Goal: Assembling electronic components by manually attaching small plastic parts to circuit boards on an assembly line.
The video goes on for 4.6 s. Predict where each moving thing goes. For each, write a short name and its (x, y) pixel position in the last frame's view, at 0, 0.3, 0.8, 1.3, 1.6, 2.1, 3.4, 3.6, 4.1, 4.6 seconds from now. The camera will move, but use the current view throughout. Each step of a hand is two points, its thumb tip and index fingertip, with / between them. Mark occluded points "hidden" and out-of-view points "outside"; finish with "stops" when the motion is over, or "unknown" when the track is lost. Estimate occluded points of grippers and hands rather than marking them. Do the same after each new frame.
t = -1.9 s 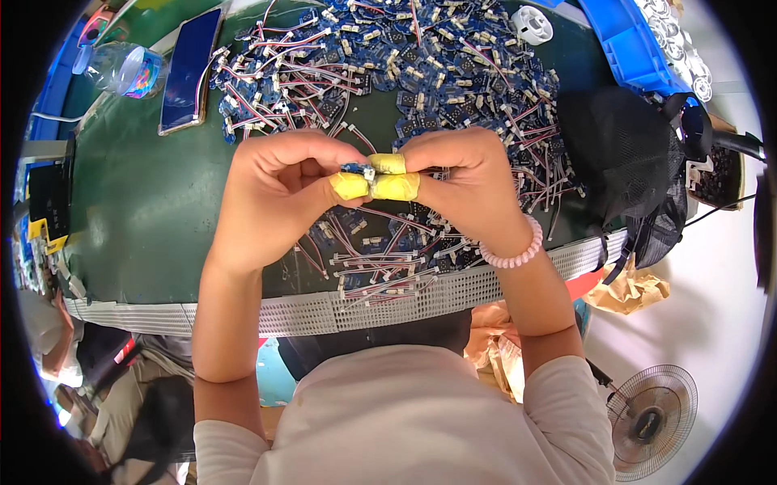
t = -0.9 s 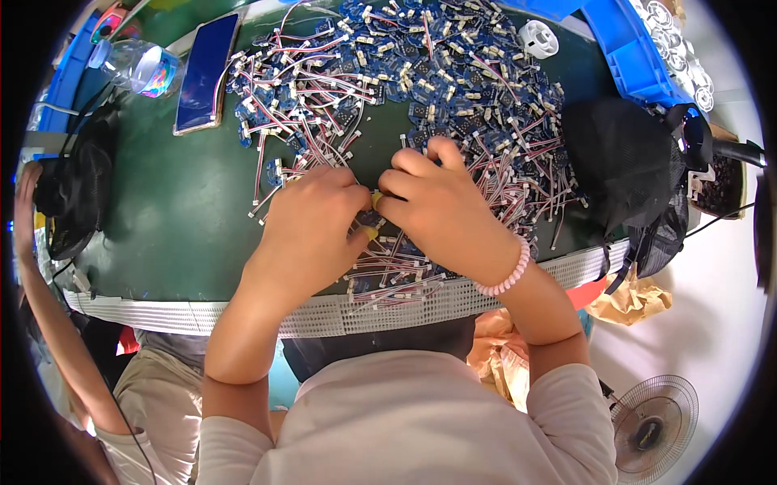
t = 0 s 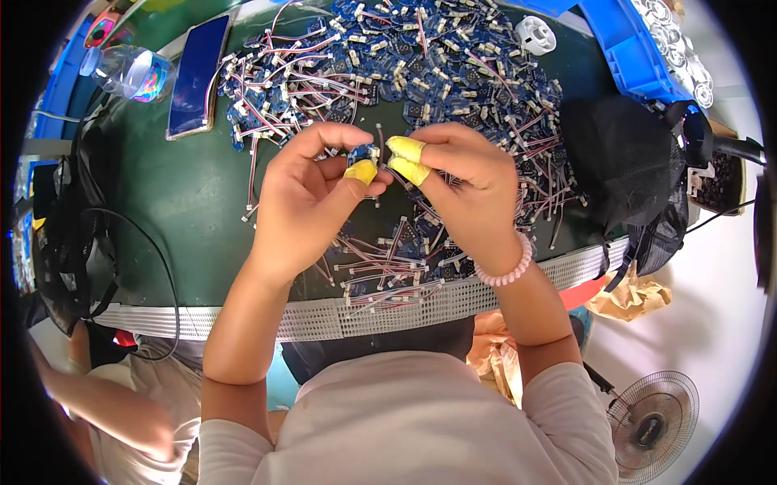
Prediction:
small blue circuit board: (361, 154) (354, 164) (343, 150) (361, 145) (366, 160) (380, 184) hidden hidden hidden hidden
short wire with white connectors: (391, 162) (403, 161) (424, 158) (420, 160) (421, 172) (401, 190) hidden hidden hidden hidden
small blue circuit board: hidden hidden hidden hidden hidden hidden (316, 170) (347, 153) stops
short wire with white connectors: hidden hidden hidden hidden hidden hidden (451, 149) (427, 151) (386, 168) (387, 168)
left hand: (366, 176)/(367, 137) (367, 185)/(363, 150) (360, 164)/(367, 132) (358, 163)/(363, 130) (361, 170)/(368, 148) (379, 196)/(390, 173) (338, 181)/(339, 153) (353, 170)/(366, 136) (357, 170)/(360, 134) (359, 175)/(365, 132)
right hand: (410, 167)/(404, 148) (405, 173)/(391, 156) (404, 167)/(402, 151) (398, 175)/(399, 157) (400, 181)/(400, 169) (408, 201)/(407, 183) (424, 146)/(423, 122) (405, 154)/(404, 135) (391, 180)/(382, 152) (397, 186)/(384, 156)

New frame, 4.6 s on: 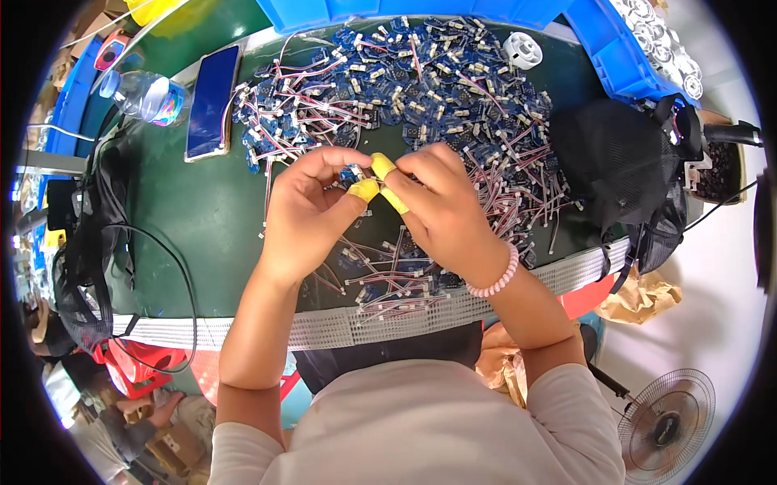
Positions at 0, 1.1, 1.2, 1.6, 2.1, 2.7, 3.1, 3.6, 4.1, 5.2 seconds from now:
small blue circuit board: (351, 176) (373, 181) (368, 178) hidden hidden hidden hidden hidden hidden hidden
short wire with white connectors: (388, 186) (429, 187) (426, 184) hidden hidden hidden hidden hidden hidden hidden
small blue circuit board: hidden hidden hidden hidden hidden (345, 219) (348, 234) (348, 258) hidden hidden
short wire with white connectors: hidden hidden hidden hidden (434, 155) (373, 220) (371, 236) (367, 255) hidden hidden
left hand: (363, 193)/(367, 153) (372, 193)/(380, 168) (369, 190)/(379, 164) (280, 146)/(281, 99) (338, 265)/(338, 248) (349, 233)/(347, 208) (351, 246)/(348, 224) (353, 272)/(353, 247) (275, 119)/(279, 93) (340, 235)/(348, 220)
right hand: (398, 201)/(385, 175) (397, 197)/(399, 183) (394, 195)/(395, 179) (399, 196)/(397, 189) (415, 173)/(417, 155) (376, 229)/(373, 216) (375, 241)/(376, 230) (376, 267)/(374, 253) (353, 179)/(357, 179) (473, 130)/(450, 113)

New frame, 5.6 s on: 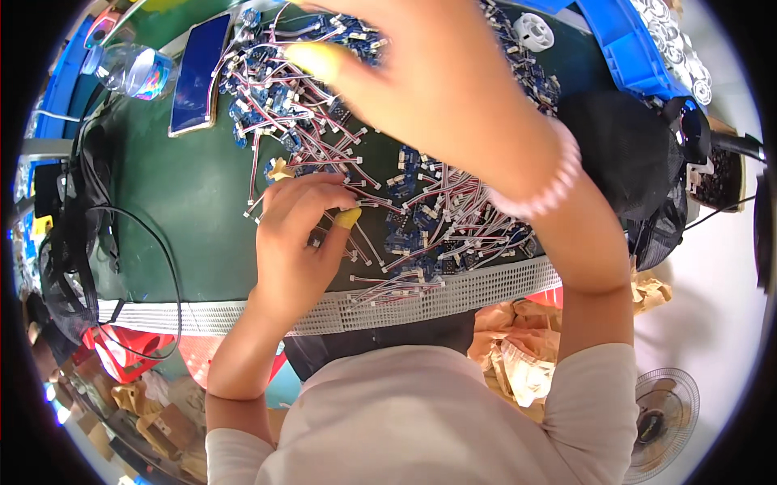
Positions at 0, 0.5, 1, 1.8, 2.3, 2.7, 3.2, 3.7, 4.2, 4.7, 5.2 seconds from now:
small blue circuit board: hidden (332, 202) (355, 209) (359, 228) (254, 98) hidden hidden hidden hidden hidden hidden
short wire with white connectors: hidden hidden (381, 202) (385, 225) (316, 102) hidden hidden hidden hidden hidden hidden
small blue circuit board: hidden hidden hidden hidden hidden hidden hidden (362, 216) (361, 216) (361, 239) (250, 107)
short wire with white connectors: hidden hidden hidden hidden hidden hidden hidden (426, 207) (406, 211) (401, 233) (301, 115)
left hand: (338, 213)/(344, 204) (341, 220)/(348, 185) (363, 220)/(363, 193) (357, 240)/(366, 218) (247, 121)/(252, 83) (403, 227)/(419, 199) (365, 211)/(370, 190) (365, 233)/(363, 206) (356, 234)/(361, 198) (359, 247)/(362, 227) (237, 128)/(238, 92)
right hand: (308, 53)/(306, 17) (428, 209)/(416, 199) (401, 236)/(395, 218) (395, 229)/(391, 221) (468, 164)/(460, 150) (462, 220)/(453, 212) (432, 175)/(429, 152) (411, 221)/(412, 202) (396, 228)/(398, 207) (403, 242)/(403, 228) (478, 145)/(491, 122)

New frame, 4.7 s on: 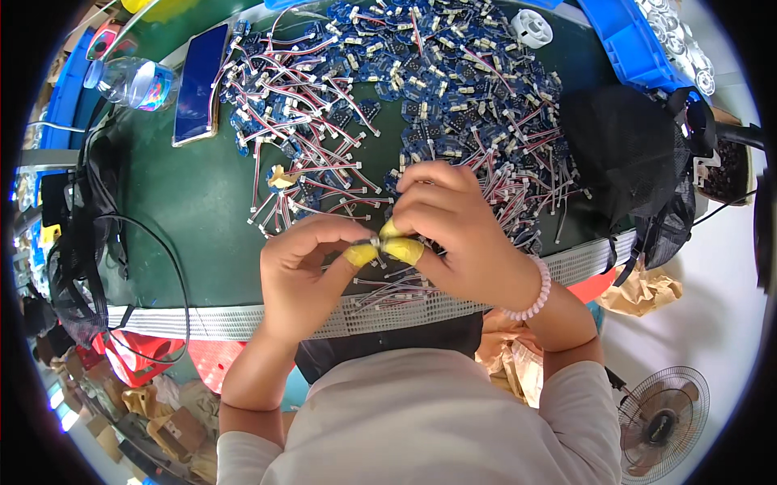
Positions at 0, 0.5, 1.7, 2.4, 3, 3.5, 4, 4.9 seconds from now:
small blue circuit board: (363, 242) (250, 116) hidden hidden hidden hidden hidden hidden
short wire with white connectors: (403, 236) (301, 122) hidden hidden hidden hidden hidden hidden
small blue circuit board: hidden hidden hidden (367, 201) (367, 255) (264, 95) hidden hidden
short wire with white connectors: hidden hidden hidden (416, 197) (398, 254) (305, 99) hidden hidden
small blue circuit board: hidden hidden hidden hidden hidden hidden (416, 143) (375, 204)
left hand: (362, 251)/(364, 231) (238, 137)/(237, 102) (433, 221)/(435, 178) (357, 222)/(358, 189) (365, 264)/(373, 244) (256, 113)/(256, 76) (394, 155)/(405, 134) (368, 222)/(385, 203)
right hand: (406, 245)/(404, 232) (478, 146)/(491, 122) (491, 180)/(475, 162) (403, 215)/(400, 190) (398, 261)/(393, 250) (466, 168)/(495, 171) (460, 162)/(461, 148) (411, 216)/(403, 195)

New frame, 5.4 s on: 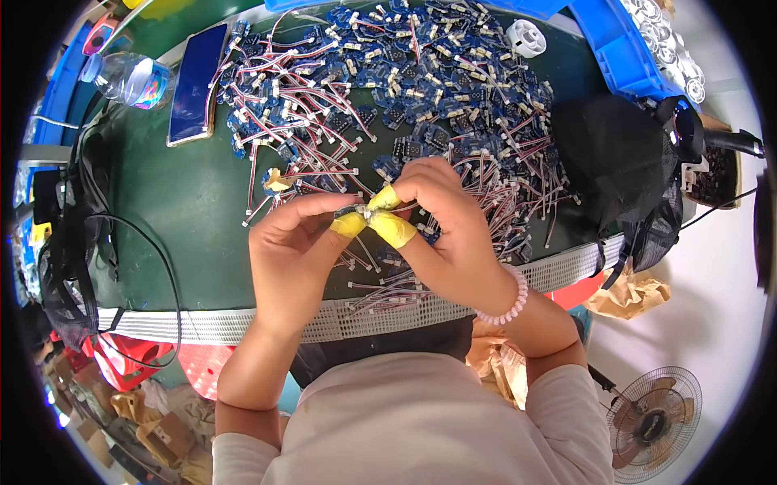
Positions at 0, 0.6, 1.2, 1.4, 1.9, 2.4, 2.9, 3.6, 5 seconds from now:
small blue circuit board: (351, 211) (353, 237) (365, 271) (345, 198) hidden hidden hidden hidden hidden
short wire with white connectors: (402, 209) (396, 237) (398, 269) (399, 189) hidden hidden hidden hidden hidden
small blue circuit board: hidden hidden hidden hidden hidden hidden hidden (339, 171) (232, 96)
short wire with white connectors: hidden hidden hidden hidden hidden hidden hidden (449, 153) (280, 92)
left hand: (351, 224)/(346, 194) (352, 249)/(352, 228) (363, 282)/(373, 264) (333, 206)/(343, 183) (360, 177)/(374, 151) (391, 193)/(414, 177) (367, 195)/(374, 177) (341, 183)/(335, 155) (224, 119)/(223, 79)
right hand: (386, 224)/(386, 207) (386, 249)/(389, 235) (391, 277)/(395, 273) (430, 213)/(456, 178) (466, 178)/(473, 156) (487, 168)/(491, 150) (405, 194)/(394, 186) (455, 145)/(447, 121) (434, 144)/(434, 121)

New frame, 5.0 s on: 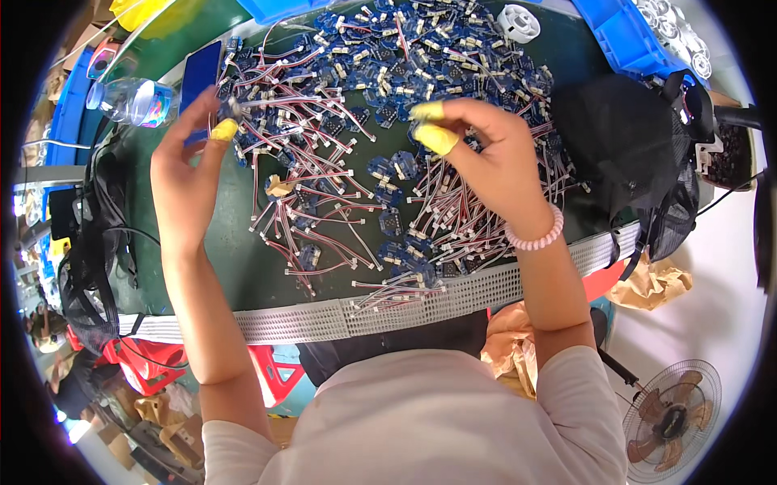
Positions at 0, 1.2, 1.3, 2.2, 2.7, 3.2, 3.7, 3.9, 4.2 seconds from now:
small blue circuit board: hidden (348, 171) (348, 171) (354, 196) (244, 120) hidden hidden hidden hidden
short wire with white connectors: hidden (384, 170) (381, 173) (385, 197) (286, 128) hidden hidden hidden hidden
small blue circuit board: hidden hidden hidden hidden hidden hidden (342, 175) (347, 184) (348, 193)
short wire with white connectors: hidden hidden hidden hidden hidden (461, 142) (405, 178) (398, 183) (398, 190)
left hand: (224, 133)/(218, 97) (350, 188)/(344, 156) (352, 188)/(347, 155) (353, 212)/(357, 188) (238, 136)/(240, 110) (364, 187)/(386, 160) (341, 193)/(329, 158) (349, 203)/(344, 176) (349, 209)/(348, 184)
right hand: (424, 139)/(422, 117) (388, 185)/(380, 169) (385, 188)/(376, 171) (390, 203)/(387, 193) (407, 123)/(419, 92) (446, 111)/(438, 92) (384, 191)/(387, 178) (383, 196)/(388, 183) (386, 201)/(386, 188)

